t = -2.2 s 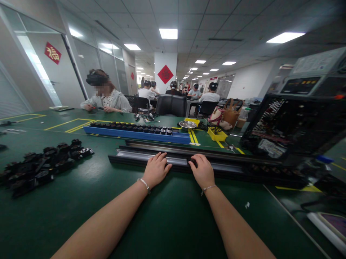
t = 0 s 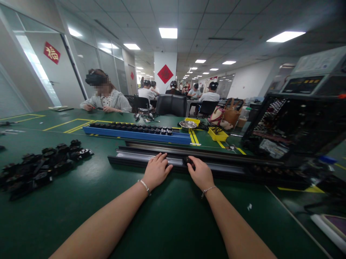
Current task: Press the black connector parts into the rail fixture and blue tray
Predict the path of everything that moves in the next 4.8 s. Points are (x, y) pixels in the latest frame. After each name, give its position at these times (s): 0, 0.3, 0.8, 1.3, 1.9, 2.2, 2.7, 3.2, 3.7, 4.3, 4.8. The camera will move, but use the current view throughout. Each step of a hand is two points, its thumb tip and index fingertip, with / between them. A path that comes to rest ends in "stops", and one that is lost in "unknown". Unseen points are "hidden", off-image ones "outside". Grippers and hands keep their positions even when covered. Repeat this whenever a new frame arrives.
black plastic socket connector: (190, 162) (188, 161) (185, 161) (183, 160) (182, 160) (180, 160) (175, 159) (174, 159) (173, 158) (170, 157) (168, 157)
left hand: (172, 166)/(169, 165) (172, 166)/(168, 165) (171, 168)/(172, 160) (171, 169)/(172, 158) (170, 173)/(178, 159) (169, 173)/(179, 158) (171, 174)/(180, 160) (171, 174)/(179, 161) (171, 173)/(177, 161) (170, 172)/(174, 161) (169, 172)/(173, 161)
right hand: (190, 164)/(188, 157) (189, 164)/(187, 157) (189, 164)/(188, 159) (187, 165)/(185, 164) (186, 166)/(184, 164) (185, 167)/(182, 163) (181, 171)/(178, 164) (183, 171)/(180, 163) (184, 171)/(180, 166) stops

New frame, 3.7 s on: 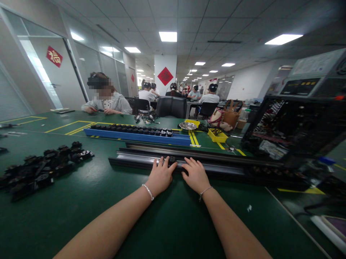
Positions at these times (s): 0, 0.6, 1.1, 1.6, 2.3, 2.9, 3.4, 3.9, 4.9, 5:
black plastic socket connector: (172, 160) (170, 159) (168, 159) (168, 159) (162, 158) (160, 158) (159, 157) (159, 157) (154, 157) (153, 157)
left hand: (171, 175)/(177, 162) (170, 174)/(174, 162) (169, 173)/(173, 162) (168, 173)/(173, 161) (163, 173)/(168, 160) (162, 173)/(165, 159) (162, 174)/(164, 160) (161, 175)/(163, 160) (157, 175)/(158, 159) (157, 175)/(158, 159)

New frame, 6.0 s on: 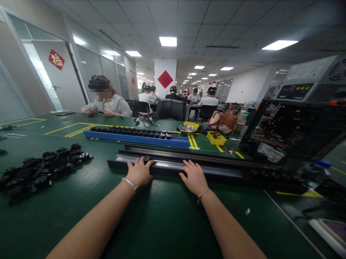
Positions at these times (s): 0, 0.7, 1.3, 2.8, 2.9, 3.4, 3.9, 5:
black plastic socket connector: (147, 159) (143, 158) (140, 158) (130, 158) (130, 158) (130, 158) (129, 158) (125, 156)
left hand: (152, 176)/(152, 160) (150, 174)/(148, 160) (146, 173)/(145, 159) (138, 169)/(136, 159) (138, 169)/(136, 159) (138, 169)/(135, 159) (138, 169)/(135, 159) (135, 167)/(132, 158)

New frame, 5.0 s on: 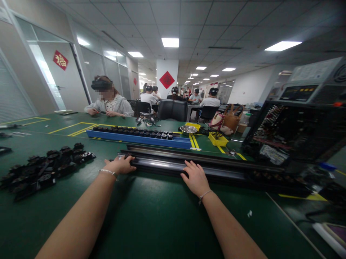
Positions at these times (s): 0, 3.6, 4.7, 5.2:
black plastic socket connector: (128, 156) hidden hidden (116, 154)

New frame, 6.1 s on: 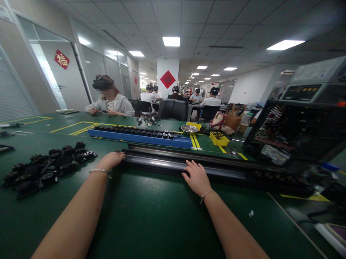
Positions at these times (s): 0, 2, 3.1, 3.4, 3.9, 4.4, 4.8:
right hand: (183, 174)/(183, 171) (183, 173)/(183, 172) (184, 174)/(183, 171) (184, 174)/(183, 171) (184, 174)/(183, 171) (239, 170)/(246, 164) (242, 173)/(245, 167)

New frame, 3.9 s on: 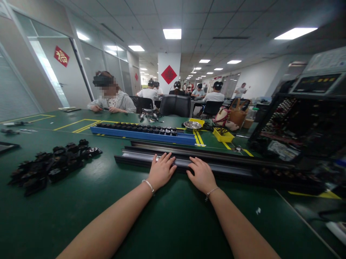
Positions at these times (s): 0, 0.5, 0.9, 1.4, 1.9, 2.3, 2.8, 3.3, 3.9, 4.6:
black plastic socket connector: hidden hidden (253, 169) (253, 169) (249, 168) (248, 167) (245, 167) (243, 166) (238, 165) (234, 165)
left hand: (176, 167)/(177, 159) (172, 166)/(170, 167) stops
right hand: (188, 171)/(187, 168) (246, 167)/(253, 160) (250, 170)/(252, 164) (249, 170)/(252, 165) (247, 168)/(245, 166) (245, 167)/(243, 166) (241, 167)/(240, 166) (239, 166)/(238, 166) (234, 166)/(233, 165) (230, 165)/(229, 164)

